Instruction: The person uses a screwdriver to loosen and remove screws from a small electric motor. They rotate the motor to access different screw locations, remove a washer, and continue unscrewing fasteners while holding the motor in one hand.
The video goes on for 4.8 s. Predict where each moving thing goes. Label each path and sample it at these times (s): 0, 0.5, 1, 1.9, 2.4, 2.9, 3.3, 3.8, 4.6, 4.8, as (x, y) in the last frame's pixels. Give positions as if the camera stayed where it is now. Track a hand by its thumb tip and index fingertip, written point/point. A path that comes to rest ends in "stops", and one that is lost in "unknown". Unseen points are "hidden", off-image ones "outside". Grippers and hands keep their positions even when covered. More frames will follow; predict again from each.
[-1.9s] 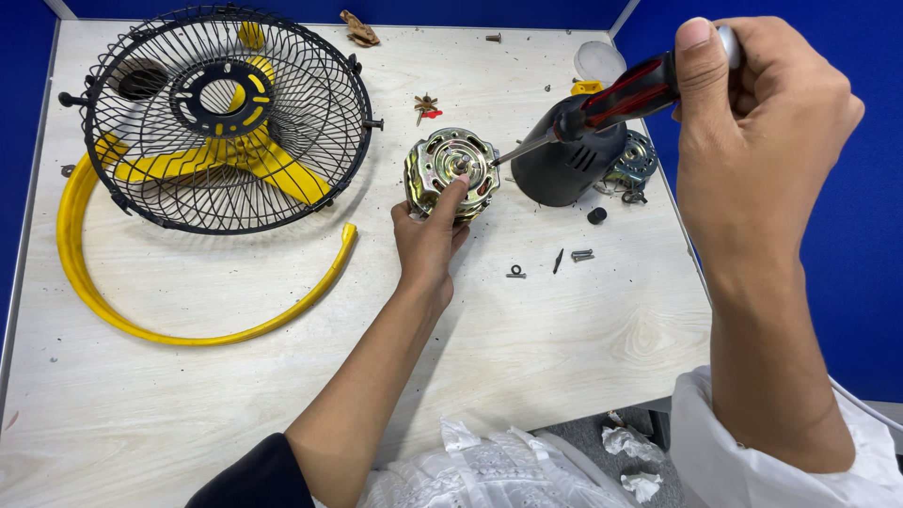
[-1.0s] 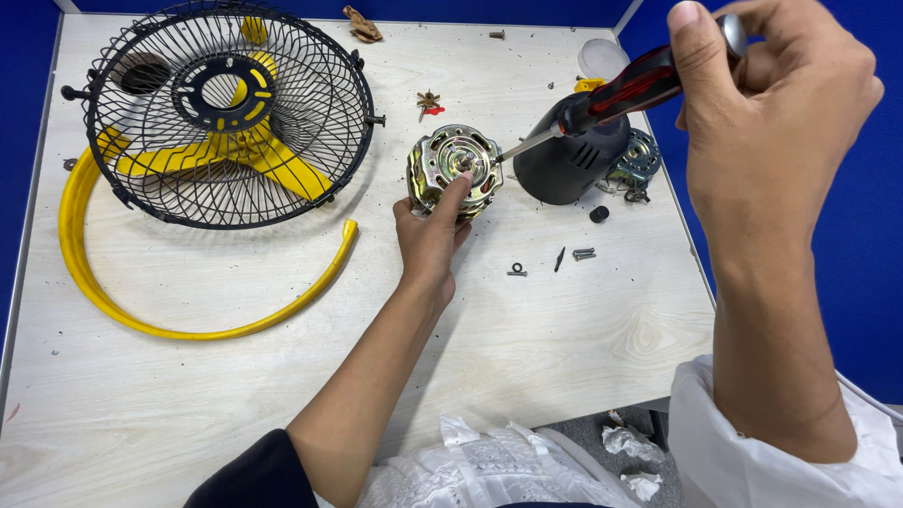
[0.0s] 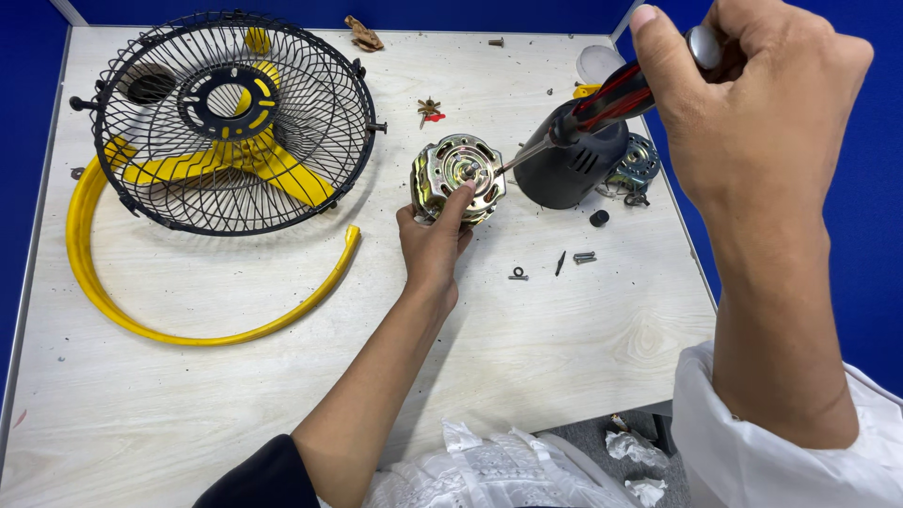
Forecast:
small metal electric motor: (457, 181) (455, 181) (460, 178) (461, 184) (466, 183) (450, 168) (460, 171) (437, 159) (426, 169) (428, 168)
red and black screwdriver: (595, 111) (594, 107) (608, 94) (601, 92) (612, 96) (613, 90) (621, 112) (604, 170) (541, 237) (537, 242)
left hand: (470, 188)/(436, 200) (467, 186)/(436, 201) (471, 183)/(437, 200) (473, 190)/(432, 201) (475, 186)/(439, 198) (456, 170)/(423, 188) (465, 171)/(428, 187) (448, 164)/(397, 169) (446, 192)/(394, 163) (448, 195)/(394, 162)
right hand: (659, 46)/(713, 96) (639, 13)/(670, 15) (648, 24)/(659, 11) (608, 25)/outside (622, 36)/outside (625, 61)/outside (601, 61)/(675, 53) (660, 153)/(677, 155) (589, 261)/(594, 262) (588, 255)/(578, 286)

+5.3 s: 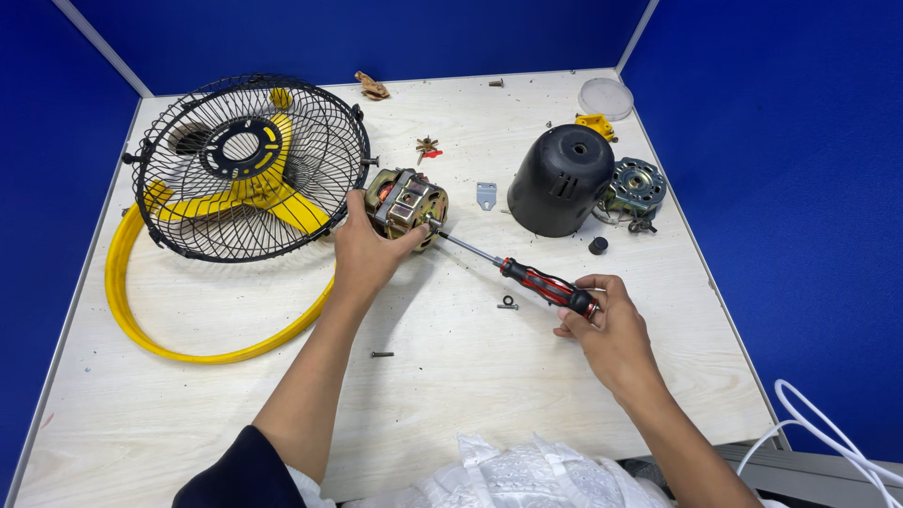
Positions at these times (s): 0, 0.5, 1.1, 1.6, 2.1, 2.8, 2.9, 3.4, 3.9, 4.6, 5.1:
right hand: (562, 311)/(577, 283) (570, 281)/(559, 313) (561, 296)/(560, 296) (541, 313)/(559, 306) (533, 311)/(550, 312) (533, 319)/(554, 305) (537, 309)/(551, 311) (536, 310)/(552, 307) (550, 288)/(549, 323) (549, 287)/(548, 319) (539, 306)/(546, 314)

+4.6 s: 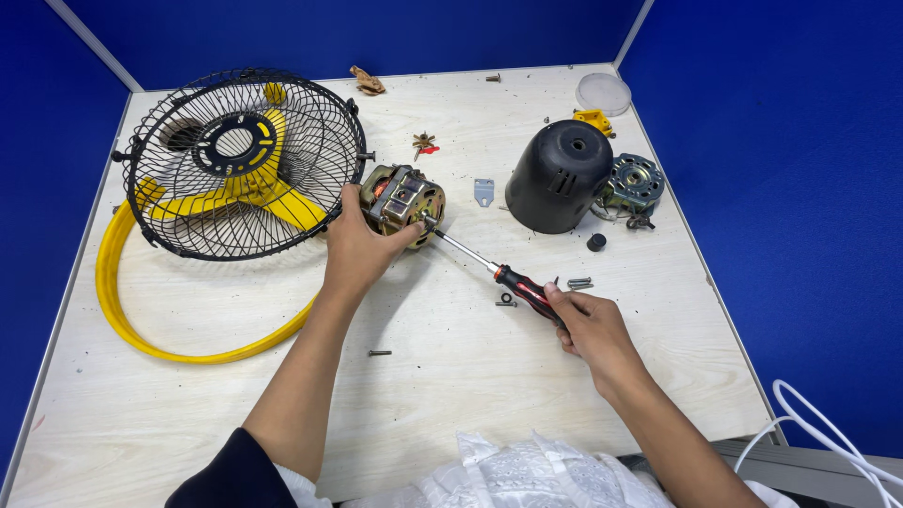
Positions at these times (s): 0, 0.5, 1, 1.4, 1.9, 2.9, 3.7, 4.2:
red and black screwdriver: (509, 279) (510, 277) (513, 273) (516, 255) stops
right hand: (547, 284)/(546, 316) (537, 303)/(544, 311) (538, 291)/(554, 286) (544, 271)/(557, 290) (542, 285)/(559, 272) (536, 272)/(552, 285) (536, 267)/(549, 285) (528, 292)/(550, 277)

